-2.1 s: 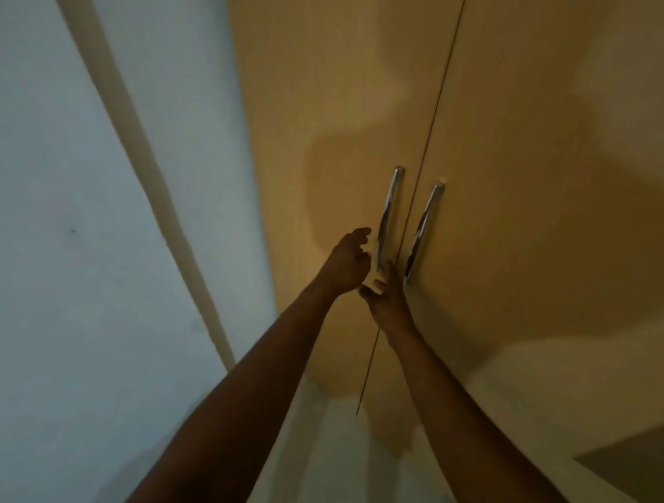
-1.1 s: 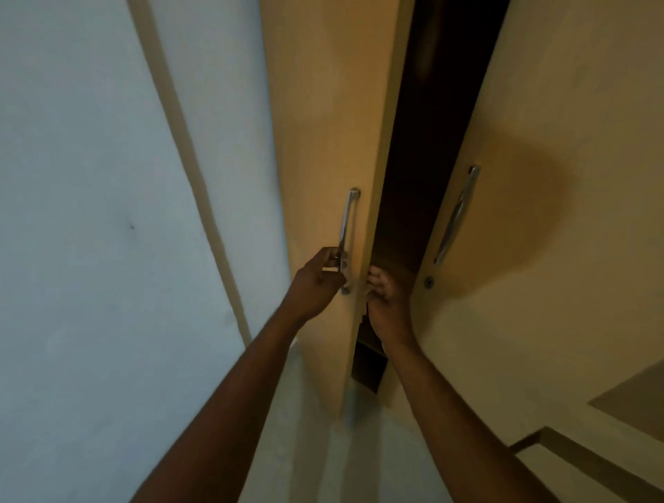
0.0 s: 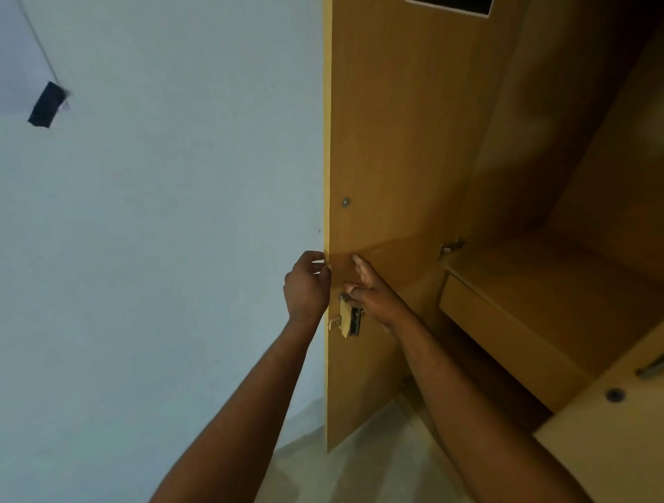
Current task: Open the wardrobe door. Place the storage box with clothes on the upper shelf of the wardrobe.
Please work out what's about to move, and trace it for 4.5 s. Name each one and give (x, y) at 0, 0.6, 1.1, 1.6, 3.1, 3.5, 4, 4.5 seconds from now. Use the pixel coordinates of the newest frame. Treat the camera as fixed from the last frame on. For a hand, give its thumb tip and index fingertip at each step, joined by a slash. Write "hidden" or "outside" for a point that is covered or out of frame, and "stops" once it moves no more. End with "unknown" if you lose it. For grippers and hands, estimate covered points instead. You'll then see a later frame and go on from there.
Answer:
wooden wardrobe door with latch: (394, 202) (382, 196) (398, 385) stops
wooden wardrobe door with keyhole: (617, 436) (617, 436) (617, 436) outside hidden hidden hidden hidden
left hand: (327, 264)/(323, 256) (309, 250)/(304, 240) (454, 286)/(458, 289) outside unknown
right hand: (341, 284)/(348, 253) (328, 273)/(337, 246) (465, 325)/(461, 315) (644, 385)/outside unknown

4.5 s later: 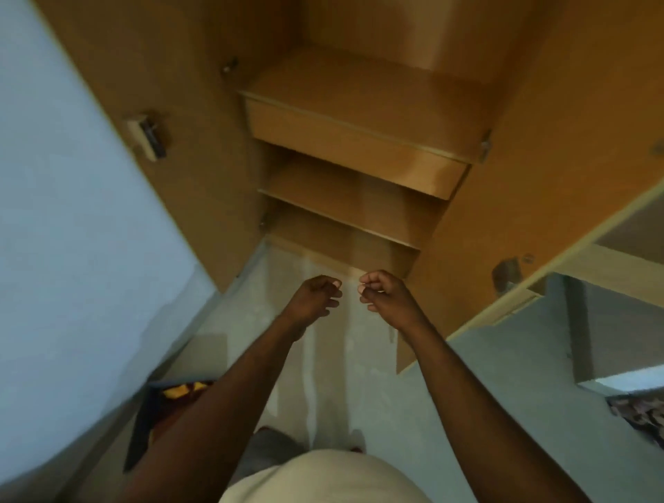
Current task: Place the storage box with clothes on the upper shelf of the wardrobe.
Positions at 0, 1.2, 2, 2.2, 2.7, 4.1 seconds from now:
fabric storage box with orange shirt: (171, 410) (171, 410) (182, 401) (188, 391) (202, 379) (224, 218)
left hand: (336, 285)/(342, 287) (167, 426)/(169, 424) (221, 420)/(223, 421) (209, 411)/(215, 411) (192, 423)/(194, 425) (151, 233)/(154, 252)
right hand: (358, 289)/(358, 285) (188, 373)/(194, 368) (218, 364)/(222, 352) (232, 380)/(241, 379) (231, 350)/(235, 346) (293, 211)/(300, 214)

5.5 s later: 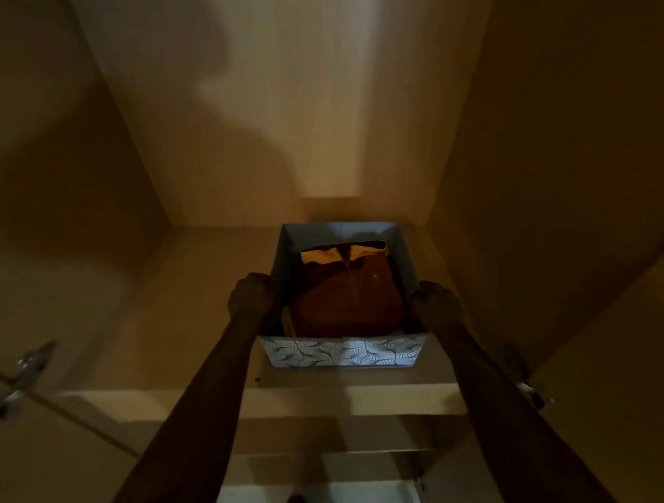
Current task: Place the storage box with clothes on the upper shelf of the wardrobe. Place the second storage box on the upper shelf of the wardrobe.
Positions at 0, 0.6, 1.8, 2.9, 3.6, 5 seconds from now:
fabric storage box with orange shirt: (343, 296) (355, 272) (395, 239) (404, 265) stops
left hand: (275, 279)/(272, 296) (310, 259)/(292, 283) (365, 271)/(346, 242) (259, 424)/(265, 442) unknown
right hand: (413, 294)/(413, 290) (416, 304)/(417, 307) (442, 265)/(447, 264) (300, 408)/(291, 405) outside outside

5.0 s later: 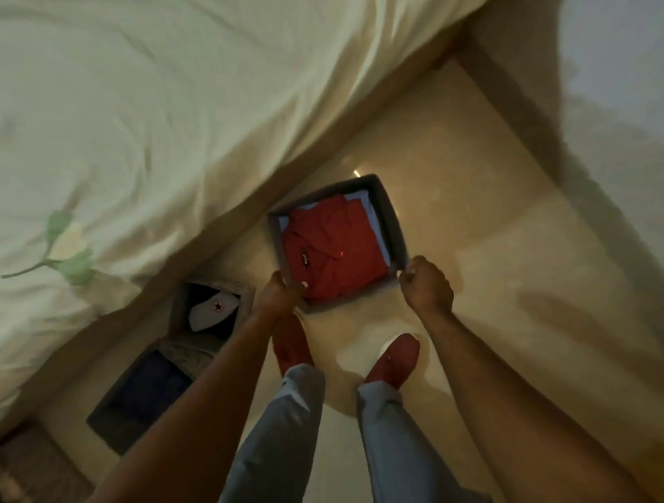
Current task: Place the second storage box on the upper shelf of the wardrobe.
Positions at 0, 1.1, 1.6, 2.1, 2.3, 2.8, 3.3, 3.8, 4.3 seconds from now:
fabric storage box with red shirt: (336, 244) (366, 242) (376, 258) (565, 281) outside hidden hidden hidden hidden
left hand: (307, 282)/(286, 276) (339, 273)/(327, 272) (315, 277)/(316, 277) (376, 257)/(353, 258) unknown
right hand: (405, 272)/(409, 271) (423, 266)/(434, 267) (441, 282)/(442, 278) outside unknown

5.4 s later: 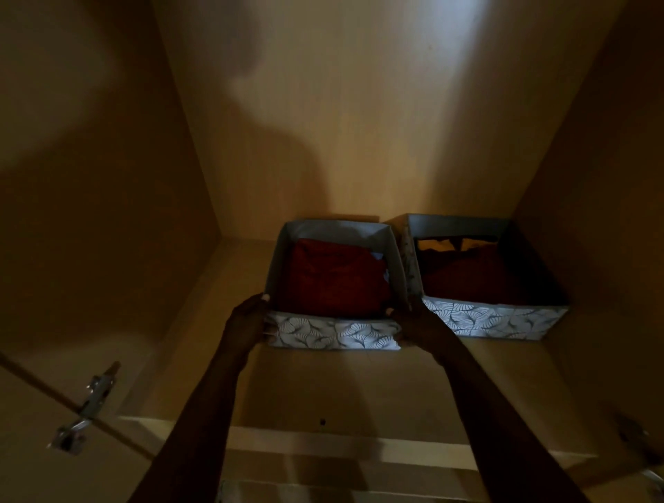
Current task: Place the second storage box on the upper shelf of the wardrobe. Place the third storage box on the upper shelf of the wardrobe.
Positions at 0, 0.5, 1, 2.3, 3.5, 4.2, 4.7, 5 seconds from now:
fabric storage box with red shirt: (335, 285) (339, 272) (340, 278) stops
left hand: (268, 300)/(270, 299) (274, 283)/(279, 283) (279, 312)/(274, 307) outside unknown
right hand: (385, 311)/(397, 301) (389, 297)/(401, 289) (383, 309)/(410, 293) outside unknown

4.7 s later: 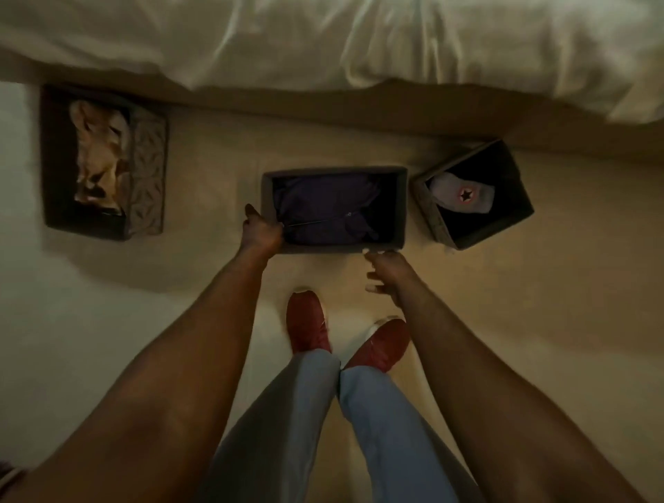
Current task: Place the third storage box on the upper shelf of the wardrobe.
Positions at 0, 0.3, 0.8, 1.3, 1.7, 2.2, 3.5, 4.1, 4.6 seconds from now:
narrow fabric storage box with purple garment: (333, 209) (348, 205) (353, 215) (451, 279) hidden hidden hidden hidden hidden
left hand: (282, 225)/(246, 207) (317, 266)/(291, 250) (301, 217)/(299, 217) (334, 275)/(326, 279) unknown
right hand: (363, 251)/(371, 259) (368, 232)/(397, 223) (377, 246)/(377, 244) (555, 348)/(538, 346) unknown

